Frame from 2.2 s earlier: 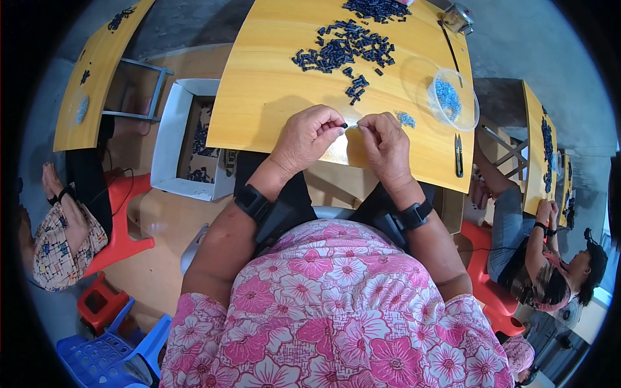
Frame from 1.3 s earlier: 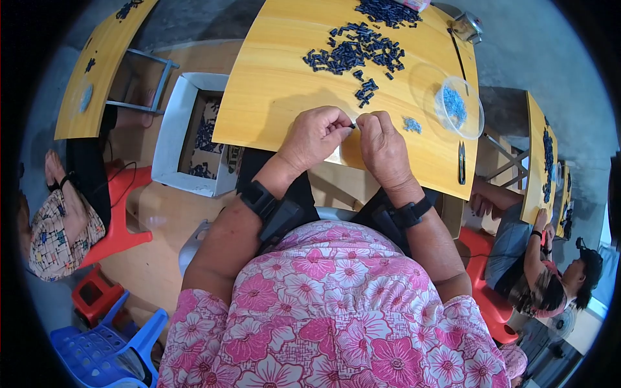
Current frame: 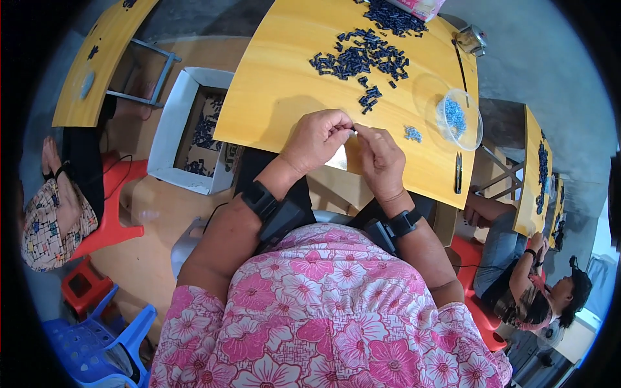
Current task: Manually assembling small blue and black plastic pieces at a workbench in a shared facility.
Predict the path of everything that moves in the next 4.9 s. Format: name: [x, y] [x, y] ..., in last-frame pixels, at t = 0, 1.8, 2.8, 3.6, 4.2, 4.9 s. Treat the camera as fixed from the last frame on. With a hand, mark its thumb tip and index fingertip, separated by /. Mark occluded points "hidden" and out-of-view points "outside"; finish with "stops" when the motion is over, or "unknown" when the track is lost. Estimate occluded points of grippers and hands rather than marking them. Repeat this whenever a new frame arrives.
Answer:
right hand: [364, 143]/[358, 126] [365, 138]/[363, 122] [364, 125]/[361, 120] stops

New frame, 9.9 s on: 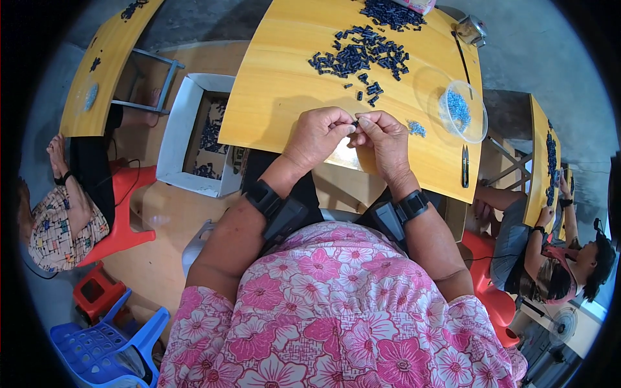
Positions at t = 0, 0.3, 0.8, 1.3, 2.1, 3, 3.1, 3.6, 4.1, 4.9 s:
left hand: [348, 127]/[348, 126] [349, 126]/[348, 124] [347, 122]/[348, 118] [348, 122]/[348, 120] [351, 134]/[357, 119] [361, 146]/[358, 124] [360, 145]/[357, 123] [358, 144]/[358, 125] [358, 146]/[356, 125] [351, 130]/[356, 107]
right hand: [361, 120]/[355, 120] [359, 121]/[355, 120] [370, 110]/[355, 122] [358, 108]/[349, 128] [364, 126]/[352, 125] [355, 140]/[351, 135] [357, 138]/[353, 132] [355, 141]/[351, 130] [352, 139]/[350, 131] [355, 140]/[354, 124]

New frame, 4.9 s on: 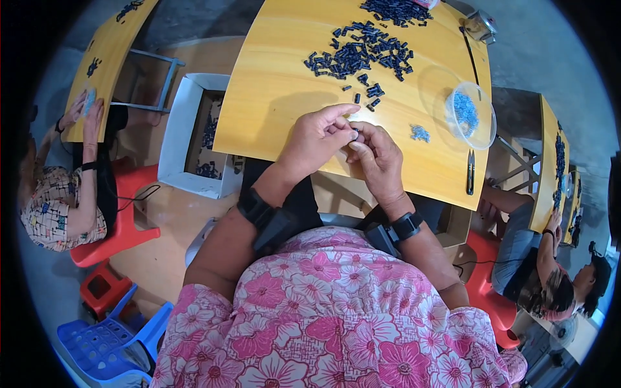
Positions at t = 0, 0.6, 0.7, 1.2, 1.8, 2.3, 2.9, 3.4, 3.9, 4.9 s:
small black plastic cap: [355, 134] [350, 134] [350, 134] [352, 133] [352, 138] [353, 134] [353, 130] [353, 128] [344, 114] [346, 120]
left hand: [349, 133]/[355, 109] [347, 128]/[354, 109] [347, 129]/[354, 110] [355, 148]/[359, 128] [359, 154]/[354, 138] [353, 145]/[357, 134] [344, 130]/[358, 116] [348, 131]/[351, 123] [343, 119]/[342, 117] [344, 126]/[345, 119]
right hand: [354, 144]/[353, 127] [347, 144]/[350, 126] [347, 144]/[350, 125] [350, 143]/[353, 125] [351, 145]/[352, 132] [353, 144]/[347, 138] [361, 126]/[352, 127] [360, 125]/[349, 127] [356, 131]/[352, 130] [360, 146]/[354, 137]

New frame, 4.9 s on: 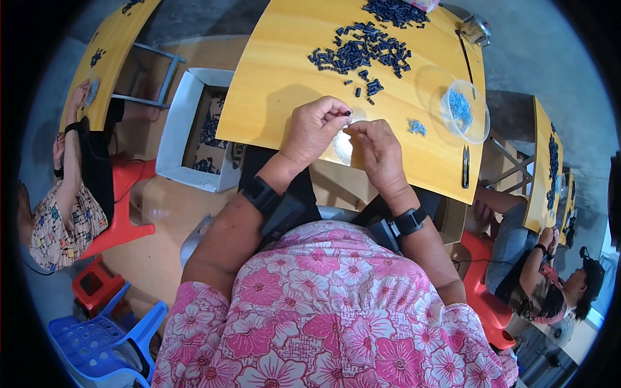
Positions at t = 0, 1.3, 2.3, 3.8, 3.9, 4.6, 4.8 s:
small black plastic cap: [346, 113] [344, 120] [349, 121] stops
right hand: [359, 138]/[353, 130] [374, 134]/[373, 133] [365, 125]/[364, 115] [363, 120]/[358, 117] [363, 120]/[358, 117] [361, 125]/[358, 120] [361, 125]/[357, 121]

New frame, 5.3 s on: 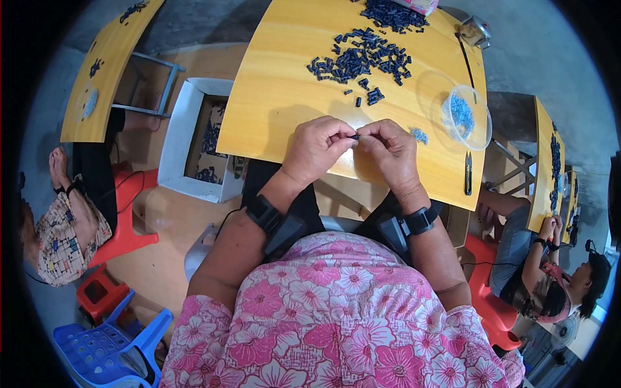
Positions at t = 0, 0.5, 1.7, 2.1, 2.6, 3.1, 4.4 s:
small black plastic insert: [358, 137] [356, 132] [356, 127] [354, 129] [356, 124] stops
left hand: [349, 142]/[349, 135] [347, 137]/[347, 132] [345, 132]/[347, 129] stops
right hand: [364, 138]/[363, 133] [358, 136]/[352, 128] [360, 127]/[354, 125] [358, 128]/[352, 127] [370, 121]/[355, 127] [362, 126]/[355, 120] [361, 123]/[353, 119]

